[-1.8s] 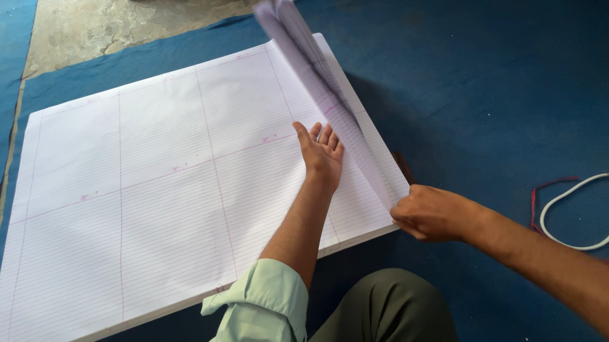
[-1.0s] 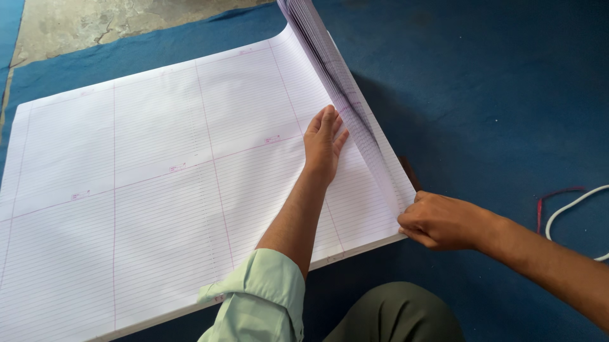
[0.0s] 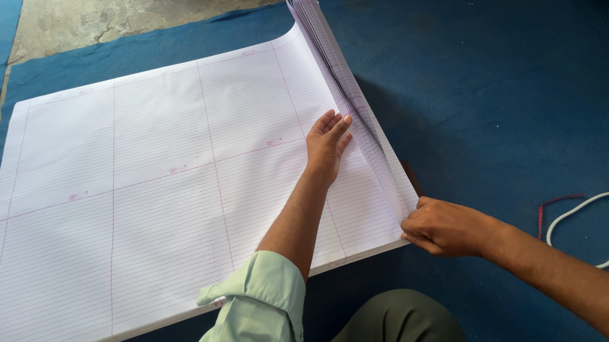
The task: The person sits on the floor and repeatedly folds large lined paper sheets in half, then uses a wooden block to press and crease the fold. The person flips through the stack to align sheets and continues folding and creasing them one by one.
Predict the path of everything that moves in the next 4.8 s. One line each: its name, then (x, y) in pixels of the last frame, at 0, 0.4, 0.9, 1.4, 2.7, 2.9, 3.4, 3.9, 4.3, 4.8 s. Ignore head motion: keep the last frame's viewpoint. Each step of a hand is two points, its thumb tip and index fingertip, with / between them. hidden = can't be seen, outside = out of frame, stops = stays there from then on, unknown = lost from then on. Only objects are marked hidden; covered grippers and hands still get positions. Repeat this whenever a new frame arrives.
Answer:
left hand: (349, 117)/(335, 112) (351, 121)/(354, 123) (350, 121)/(349, 131) (351, 126)/(323, 113) (345, 121)/(350, 113) (359, 119)/(347, 117) (357, 122)/(348, 116) (356, 123)/(358, 130) (355, 122)/(357, 131) (349, 128)/(347, 135)

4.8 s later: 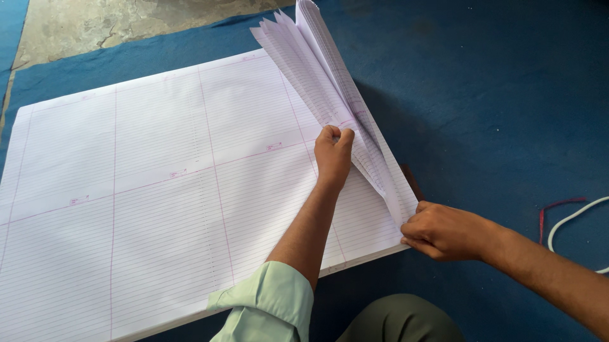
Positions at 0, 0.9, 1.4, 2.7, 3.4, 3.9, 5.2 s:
left hand: (348, 132)/(346, 139) (350, 130)/(348, 139) (346, 129)/(350, 119) (354, 130)/(350, 123) (351, 128)/(355, 123) (356, 126)/(355, 126) (355, 119)/(323, 110)
right hand: (402, 247)/(425, 250) (403, 246)/(423, 250) (404, 246)/(421, 249) (403, 247)/(425, 251) (404, 247)/(423, 250) (404, 246)/(424, 250) (378, 131)/(379, 141)

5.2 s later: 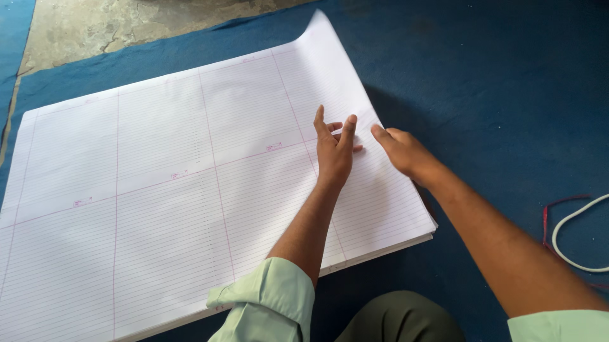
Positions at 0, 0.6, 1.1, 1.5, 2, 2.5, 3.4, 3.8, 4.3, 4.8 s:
bunch of large lined paper sheets: (216, 169) (215, 170) (212, 172) (197, 179) (188, 184) (161, 193) (94, 221) (87, 223) stops
left hand: (354, 118)/(322, 110) (347, 124)/(343, 119) (352, 119)/(348, 135) (290, 140)/(289, 146) (206, 177)/(206, 178) (128, 207)/(124, 211) (2, 248)/outside outside outside outside
right hand: (376, 129)/(378, 140) (391, 151)/(399, 159) (364, 139)/(372, 145) (289, 156)/(300, 162) (204, 196)/(217, 194) (210, 183)/(225, 147) (152, 212)/(175, 160) (150, 216)/(167, 164) (151, 216)/(168, 166) (145, 188)/(165, 156)

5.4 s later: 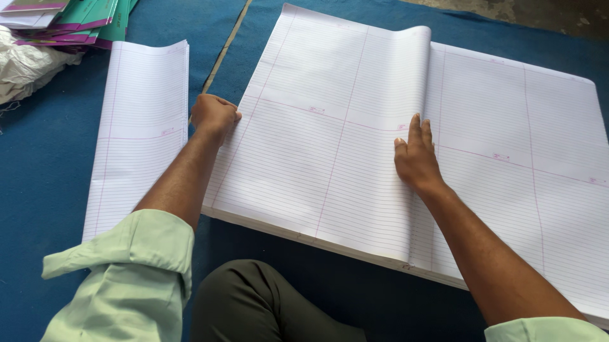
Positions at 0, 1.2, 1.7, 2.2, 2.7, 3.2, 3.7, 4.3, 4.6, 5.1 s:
bunch of large lined paper sheets: (321, 131) (326, 130) (327, 127) (332, 126) (335, 125) stops
brown wooden block: hidden hidden hidden hidden hidden hidden hidden outside (607, 176) (453, 152)
left hand: (239, 112)/(238, 113) (375, 164)/(358, 130) (376, 166)/(369, 127) (373, 160)/(383, 122) stops
right hand: (398, 139)/(420, 115) (392, 143)/(417, 120) (393, 147)/(410, 126) (438, 162)/(441, 148) outside/(603, 210) (598, 285)/(601, 280) outside outside outside (470, 167)/(458, 147)

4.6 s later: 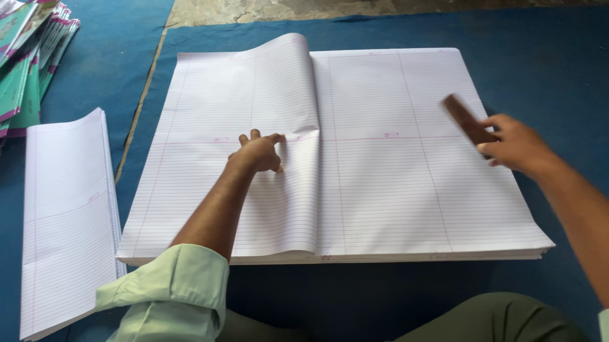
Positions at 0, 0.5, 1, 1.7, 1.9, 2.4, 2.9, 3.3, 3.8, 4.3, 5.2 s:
brown wooden block: (473, 127) (333, 144) (322, 162) (325, 135) (322, 121) (322, 84) (317, 59) (317, 51) (317, 66) (317, 100) (327, 187)
left hand: (280, 170)/(282, 135) (280, 171)/(281, 136) (278, 172)/(281, 136) (277, 171)/(282, 137) (277, 171)/(281, 136) (276, 169)/(282, 137) (269, 165)/(281, 137) (268, 162)/(281, 138) (270, 165)/(282, 138) (279, 170)/(274, 135) (281, 169)/(268, 140)
right hand: (481, 149)/(485, 126) (349, 154)/(341, 139) (327, 170)/(325, 154) (330, 145)/(329, 128) (328, 130)/(328, 115) (326, 93)/(328, 79) (321, 67)/(326, 54) (320, 58)/(327, 46) (321, 74)/(325, 61) (326, 109)/(324, 97) (337, 194)/(327, 181)

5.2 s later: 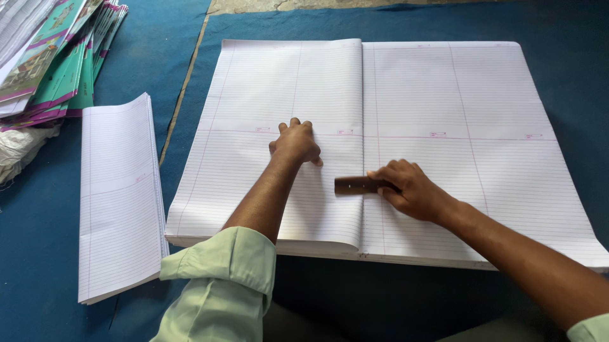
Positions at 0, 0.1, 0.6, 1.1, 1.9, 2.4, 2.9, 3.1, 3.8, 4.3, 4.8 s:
bunch of large lined paper sheets: (281, 138) (281, 138) (281, 139) (280, 139) (279, 138) (279, 139) (278, 139) (278, 140) (330, 143) (347, 145) (314, 145)
brown wooden block: (371, 185) (374, 196) (381, 231) (390, 211) (495, 159) stops
left hand: (322, 163)/(310, 133) (322, 164)/(310, 132) (322, 164)/(309, 131) (321, 164)/(309, 130) (322, 165)/(310, 135) (322, 164)/(310, 136) (321, 165)/(307, 129) (318, 161)/(305, 132) (246, 144)/(240, 141) (263, 145)/(257, 145) (256, 146)/(258, 145)
right hand: (379, 193)/(369, 179) (383, 204)/(371, 189) (394, 235)/(379, 222) (401, 217)/(387, 198) (494, 166)/(499, 153) (409, 142)/(420, 134) (355, 135)/(360, 142) (351, 132)/(353, 145) (408, 134)/(414, 146) (419, 121)/(422, 134) (358, 140)/(353, 125)

